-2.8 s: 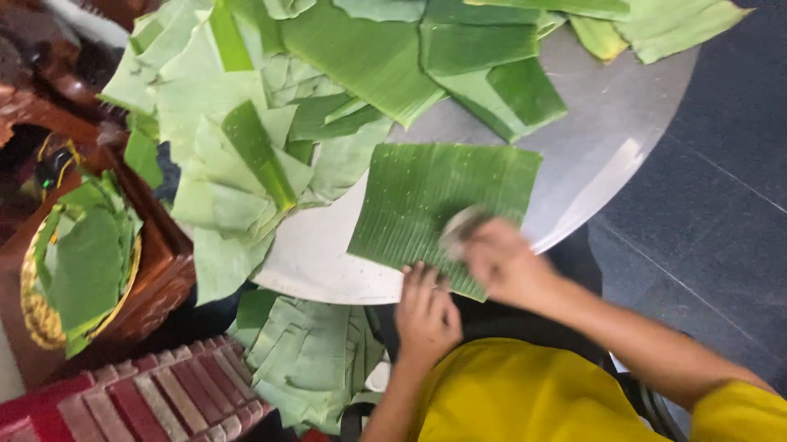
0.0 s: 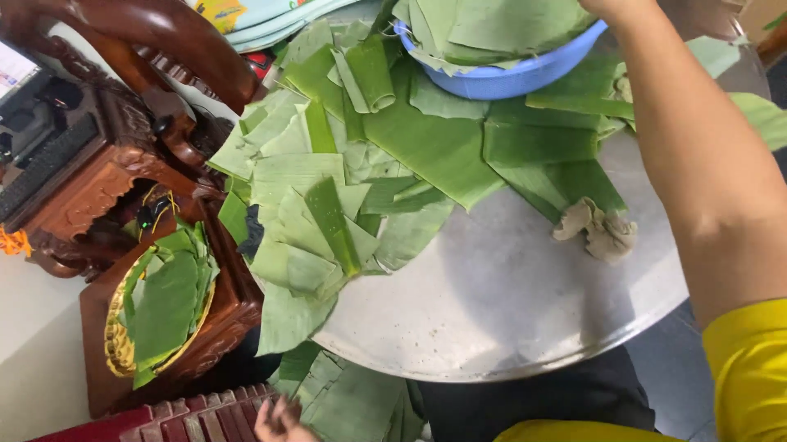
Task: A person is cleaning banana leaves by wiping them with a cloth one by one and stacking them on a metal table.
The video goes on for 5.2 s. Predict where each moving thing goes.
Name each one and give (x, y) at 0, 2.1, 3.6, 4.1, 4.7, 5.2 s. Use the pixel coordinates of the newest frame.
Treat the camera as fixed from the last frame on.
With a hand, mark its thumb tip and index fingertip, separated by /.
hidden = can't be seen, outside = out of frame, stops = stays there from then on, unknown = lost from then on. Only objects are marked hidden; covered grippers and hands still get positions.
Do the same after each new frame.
beige wiping cloth: (598, 230) (598, 230) (524, 263) (496, 247) (484, 277) (473, 306)
banana leaf with clipped corner: (516, 22) (471, 205) (471, 295) (470, 292) (476, 293) (514, 296)
right hand: (593, 19)/(591, 19) (622, 99)/(608, 88) (521, 293)/(519, 290) (509, 258)/(513, 258) (462, 270)/(468, 273) (481, 315)/(486, 319)

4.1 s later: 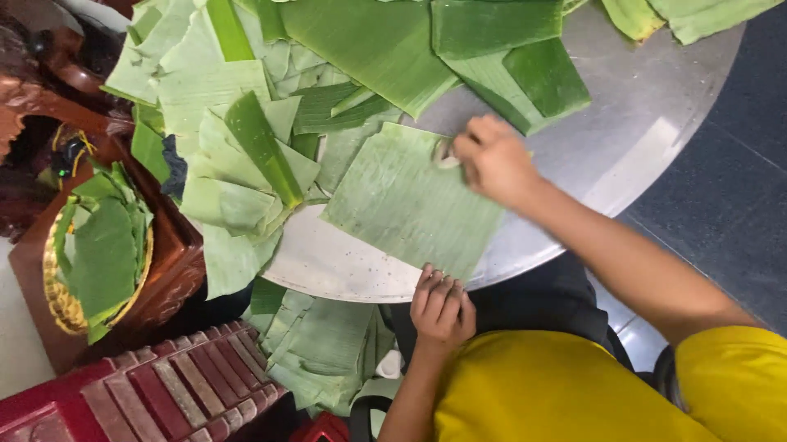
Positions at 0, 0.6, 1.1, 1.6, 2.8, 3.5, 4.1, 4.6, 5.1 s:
beige wiping cloth: (448, 153) (434, 187) (422, 218) hidden (450, 244) (587, 114) (588, 111) (585, 110) (579, 111)
banana leaf with clipped corner: (416, 201) (423, 203) (463, 201) (467, 198) (455, 208) (457, 228) (437, 183) (457, 172) (482, 192)
left hand: (461, 293)/(461, 284) (432, 285)/(430, 270) (425, 279)/(421, 264) (424, 279)/(423, 265) (404, 266)/(397, 250) (392, 266)/(400, 274) (374, 242)/(345, 233) (384, 200)/(374, 181) (421, 184)/(407, 171)
right hand: (458, 162)/(463, 162) (409, 180)/(415, 183) (427, 225)/(433, 228) (411, 207)/(412, 205) (457, 268)/(456, 265) (594, 131)/(587, 121) (594, 125)/(584, 116) (588, 128)/(580, 119) (574, 133)/(573, 124)

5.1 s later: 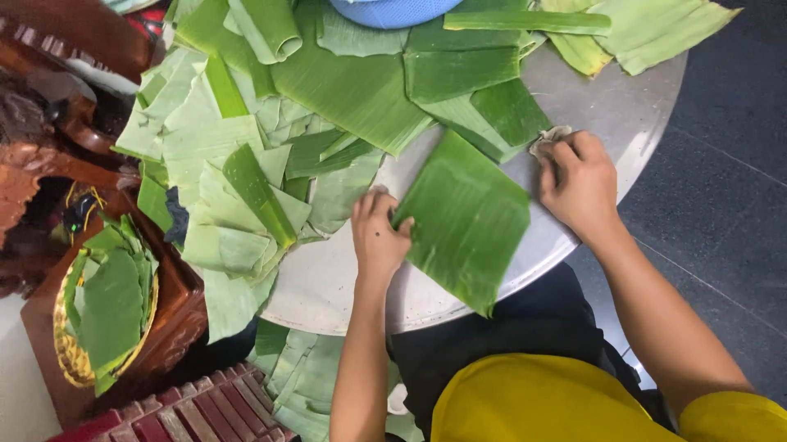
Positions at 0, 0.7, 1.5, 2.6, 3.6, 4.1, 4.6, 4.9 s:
beige wiping cloth: (548, 141) (569, 139) (451, 231) hidden (488, 143) stops
banana leaf with clipped corner: (465, 221) (458, 225) (445, 225) (456, 244) hidden hidden (320, 360) (320, 360)
yellow-green striped banana leaf: hidden hidden hidden hidden outside outside outside (374, 218)
left hand: (407, 218)/(393, 206) (403, 234)/(403, 221) (454, 318)/(454, 304) (431, 300)/(433, 292) unknown
right hand: (545, 162)/(543, 153) (562, 171)/(548, 154) (470, 240)/(456, 240) (417, 206)/(420, 203) (487, 16)/(479, 7) outside outside (469, 148)/(460, 151)

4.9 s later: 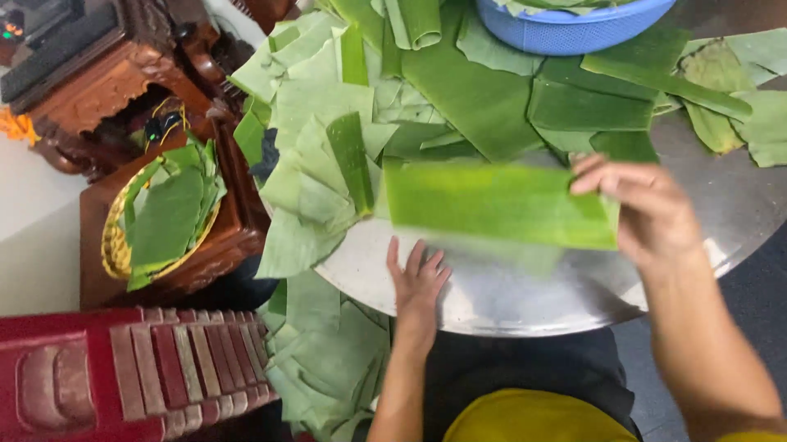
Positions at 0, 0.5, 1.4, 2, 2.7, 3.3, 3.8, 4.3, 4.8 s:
beige wiping cloth: (580, 161) (580, 161) (580, 161) (594, 163) (553, 179) (486, 196) (477, 285) (518, 277) (477, 232)
yellow-green striped banana leaf: (498, 209) (488, 277) (494, 260) (514, 238) (503, 224) (511, 225) (508, 219) (509, 221) (521, 242)
left hand: (431, 273)/(390, 244) (451, 273)/(425, 252) (478, 326)/(493, 342) (496, 313)/(476, 260) (514, 324)/(456, 249) (517, 327)/(451, 252) (514, 324)/(449, 249) (515, 330)/(450, 250) (484, 297)/(462, 271)
right hand: (602, 176)/(589, 176) (517, 295)/(513, 263) (481, 179)/(486, 178) (603, 186)/(593, 177) (535, 219)/(544, 219) (481, 235)/(487, 238) (488, 289)/(497, 293) (537, 283)/(534, 284) (484, 261)/(491, 266)

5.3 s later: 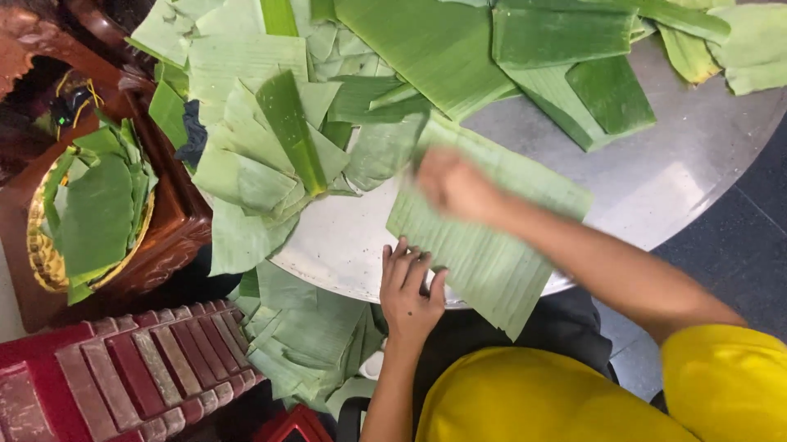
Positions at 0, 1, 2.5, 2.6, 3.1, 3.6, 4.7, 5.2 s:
beige wiping cloth: (413, 172) (444, 162) (393, 203) (385, 224) (478, 141) (582, 181) (622, 137) (644, 164)
yellow-green striped banana leaf: (487, 223) (488, 222) (489, 223) (492, 219) (484, 224) (487, 224) (452, 189) (447, 193)
left hand: (451, 270)/(433, 259) (436, 266)/(427, 265) (433, 266)/(426, 266) (432, 265)/(426, 265) (435, 265)/(428, 265) (450, 288)/(452, 271) (354, 203)/(345, 188) (367, 209)/(321, 196)
right hand: (426, 191)/(426, 191) (445, 211)/(439, 206) (407, 233)/(402, 232) (409, 221)/(410, 220) (476, 194)/(472, 190) (601, 232)/(591, 224) (640, 156)/(636, 130) (542, 180)/(544, 153)

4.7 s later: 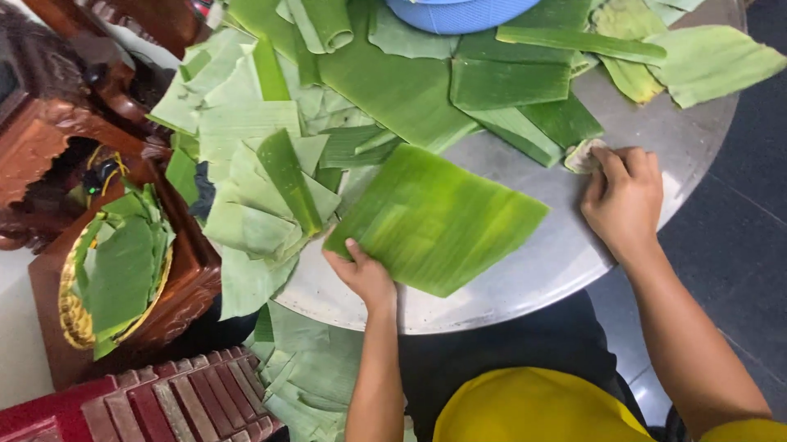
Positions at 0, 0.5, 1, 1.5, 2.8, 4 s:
beige wiping cloth: (583, 156) (606, 178) (435, 265) (401, 259) (383, 239) (379, 216)
yellow-green striped banana leaf: (437, 219) (430, 223) (442, 218) (440, 220) (462, 238) (467, 243)
left hand: (347, 240)/(339, 227) (359, 244)/(316, 236) (458, 317)/(451, 298) (446, 311)/(449, 298) (407, 298)/(408, 297) (418, 304)/(416, 300)
right hand: (603, 172)/(595, 149) (517, 202)/(515, 178) (488, 266)/(481, 273) (455, 235)/(436, 245) (408, 253)/(409, 252) (420, 224)/(407, 219)

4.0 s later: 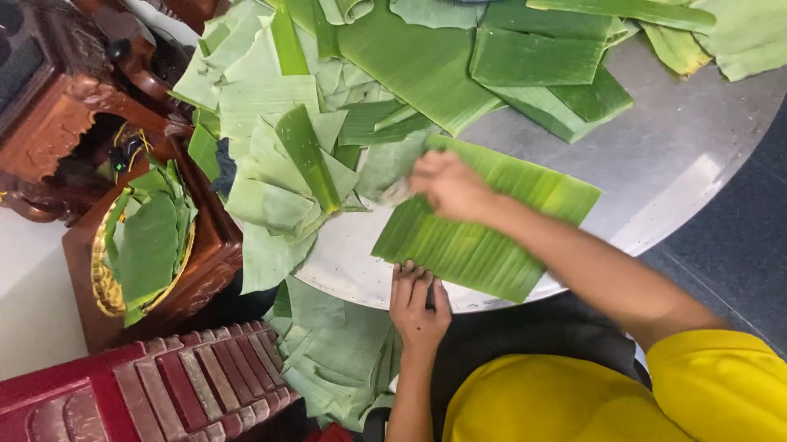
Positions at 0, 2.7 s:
beige wiping cloth: (397, 190) (580, 92)
yellow-green striped banana leaf: (487, 219) (319, 321)
left hand: (435, 278)/(432, 275) (272, 320)/(296, 314)
right hand: (439, 200)/(425, 194) outside

